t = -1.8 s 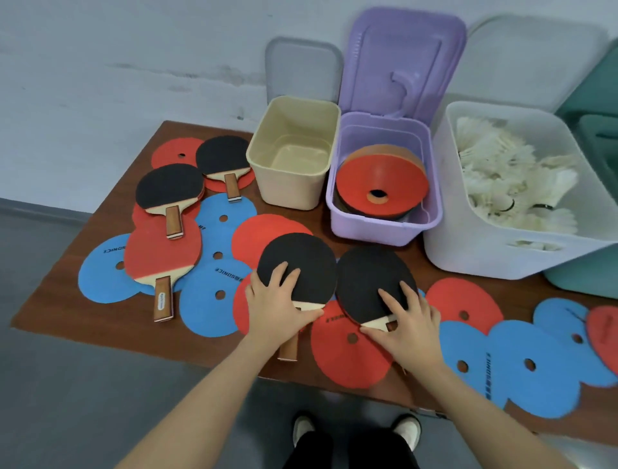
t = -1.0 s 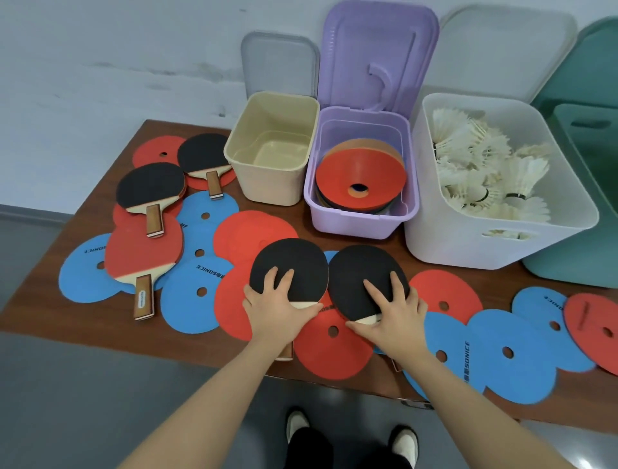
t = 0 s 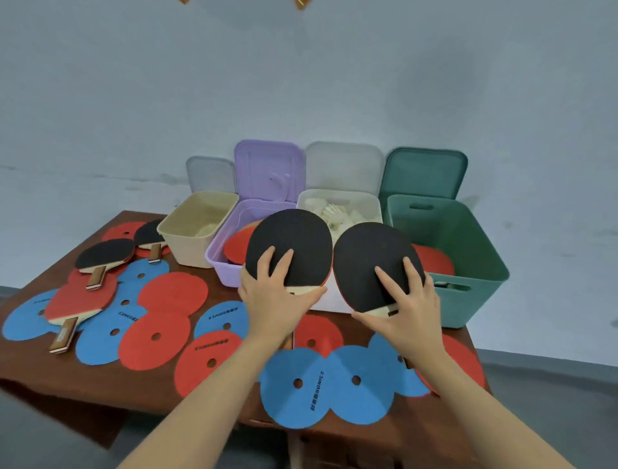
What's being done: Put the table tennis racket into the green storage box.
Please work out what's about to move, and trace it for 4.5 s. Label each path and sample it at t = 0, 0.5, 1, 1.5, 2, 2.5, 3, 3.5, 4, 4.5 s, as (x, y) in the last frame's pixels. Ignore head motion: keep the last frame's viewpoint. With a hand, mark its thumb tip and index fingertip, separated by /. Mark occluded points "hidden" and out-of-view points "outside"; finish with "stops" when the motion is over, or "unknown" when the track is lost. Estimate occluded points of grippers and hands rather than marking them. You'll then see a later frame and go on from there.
black table tennis racket: (290, 253) (336, 199) (369, 196) (406, 213) (420, 255) (424, 254) (424, 254) hidden hidden hidden
black table tennis racket: (377, 271) (409, 199) (424, 220) (443, 243) hidden hidden hidden hidden hidden hidden
left hand: (323, 286)/(290, 249) (362, 212)/(337, 186) (398, 206)/(376, 180) (443, 222)/(420, 196) (434, 233)/(421, 214) (381, 227)/(367, 213) (232, 257)/(229, 247) (158, 263)/(156, 250) (102, 277)/(100, 266) (79, 257)/(80, 245)
right hand: (356, 310)/(375, 271) (392, 237)/(410, 208) (408, 249)/(422, 223) (461, 208)/(452, 198) (452, 237)/(443, 227) (398, 235)/(390, 232) (284, 262)/(284, 263) (204, 269)/(204, 264) (155, 267)/(155, 260) (95, 261)/(118, 242)

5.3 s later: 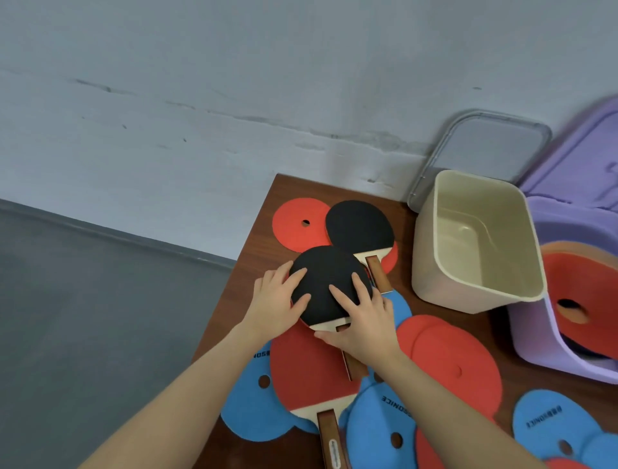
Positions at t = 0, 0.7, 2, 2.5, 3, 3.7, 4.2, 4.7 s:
black table tennis racket: (329, 288) (418, 377) (446, 396) (456, 423) (469, 446) outside outside outside
red table tennis racket: (311, 372) (317, 362) (338, 370) (331, 374) (335, 382) outside outside outside
left hand: (308, 291)/(303, 265) (357, 404)/(309, 352) (369, 418)/(331, 368) (368, 434)/(331, 365) (369, 442)/(336, 379) outside outside outside
right hand: (316, 331)/(332, 291) (397, 428)/(424, 372) (420, 452)/(445, 394) outside/(457, 417) outside/(473, 442) outside outside outside

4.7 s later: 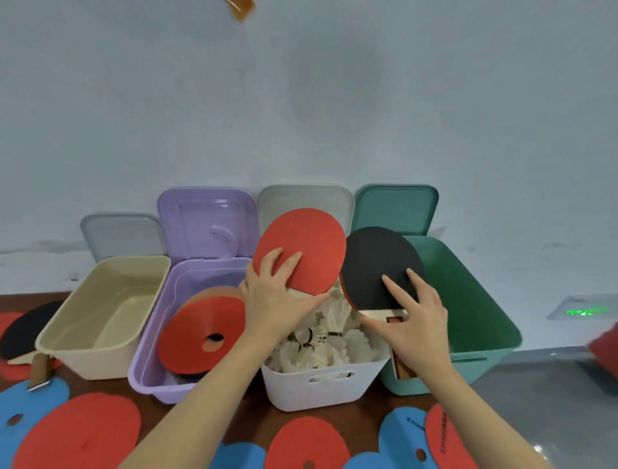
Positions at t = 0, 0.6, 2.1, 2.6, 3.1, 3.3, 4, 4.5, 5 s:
black table tennis racket: (381, 274) (408, 299) hidden hidden hidden hidden hidden hidden hidden
red table tennis racket: (300, 254) (381, 245) (412, 308) stops
black table tennis racket: (29, 334) (29, 334) (29, 334) (29, 334) (29, 334) (29, 334) (29, 334) (39, 325) (14, 322)
left hand: (329, 291)/(298, 252) (413, 271)/(380, 239) (315, 349)/(302, 336) (94, 468)/(107, 435) outside/(2, 370) outside outside (24, 333)/(32, 310) outside/(5, 308)
right hand: (362, 315)/(383, 277) (422, 283)/(420, 272) (358, 340)/(348, 327) (196, 428)/(191, 407) (93, 373)/(91, 358) (49, 343)/(47, 326) outside/(17, 330) (5, 359)/(58, 313) outside/(16, 331)

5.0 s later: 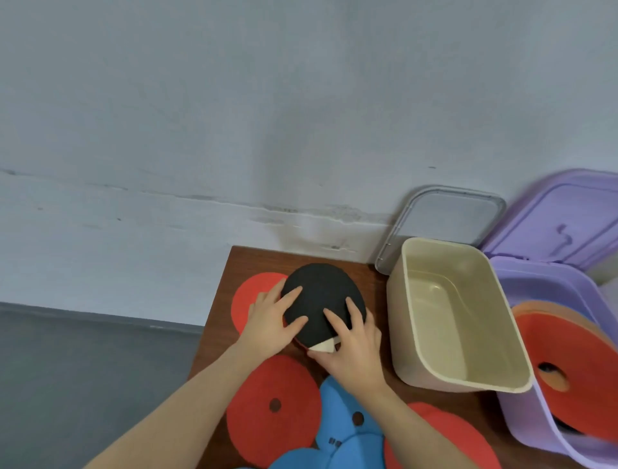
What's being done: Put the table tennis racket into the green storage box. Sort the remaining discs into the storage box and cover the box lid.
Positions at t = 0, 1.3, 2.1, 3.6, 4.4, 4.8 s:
black table tennis racket: (323, 305) outside outside outside stops
left hand: (305, 313)/(299, 282) outside outside outside outside outside
right hand: (306, 355)/(322, 314) outside outside outside outside outside

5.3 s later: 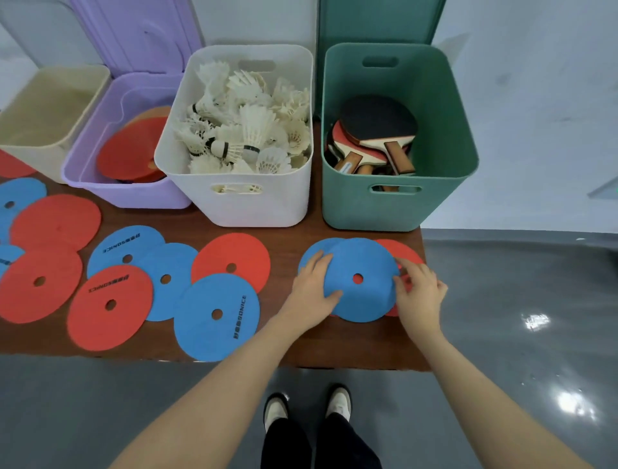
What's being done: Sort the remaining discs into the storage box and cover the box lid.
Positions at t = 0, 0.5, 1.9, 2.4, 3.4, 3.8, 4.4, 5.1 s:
blue flat disc: (359, 279) (366, 277) (340, 299) (313, 308) (40, 180) (22, 112) (68, 128) (57, 134)
left hand: (342, 290)/(331, 251) (336, 284)/(310, 254) (334, 299)/(324, 251) (301, 309)/(280, 259) (25, 182)/outside (9, 111)/outside (46, 117)/(35, 78) outside/(3, 96)
right hand: (400, 279)/(396, 260) (381, 276)/(413, 259) (354, 294)/(372, 261) (328, 300)/(345, 267) (43, 169)/(43, 124) (30, 95)/(22, 55) (76, 117)/(82, 100) (39, 126)/(47, 110)

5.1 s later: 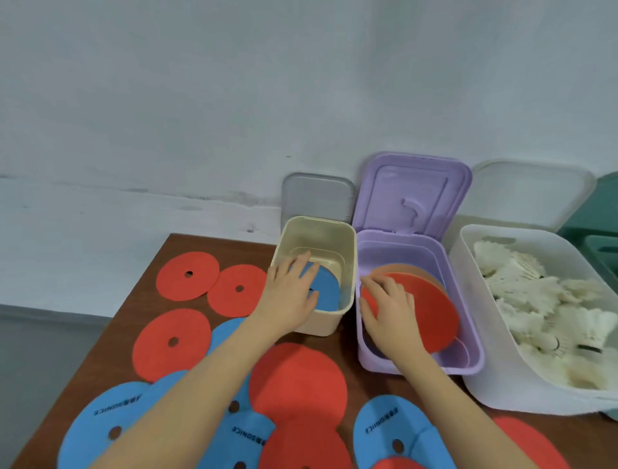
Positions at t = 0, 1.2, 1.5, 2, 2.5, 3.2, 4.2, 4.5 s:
left hand: (314, 292)/(315, 263) outside outside outside outside outside outside/(499, 446) outside/(507, 457)
right hand: (364, 301)/(361, 282) outside outside outside outside outside outside/(569, 463) outside

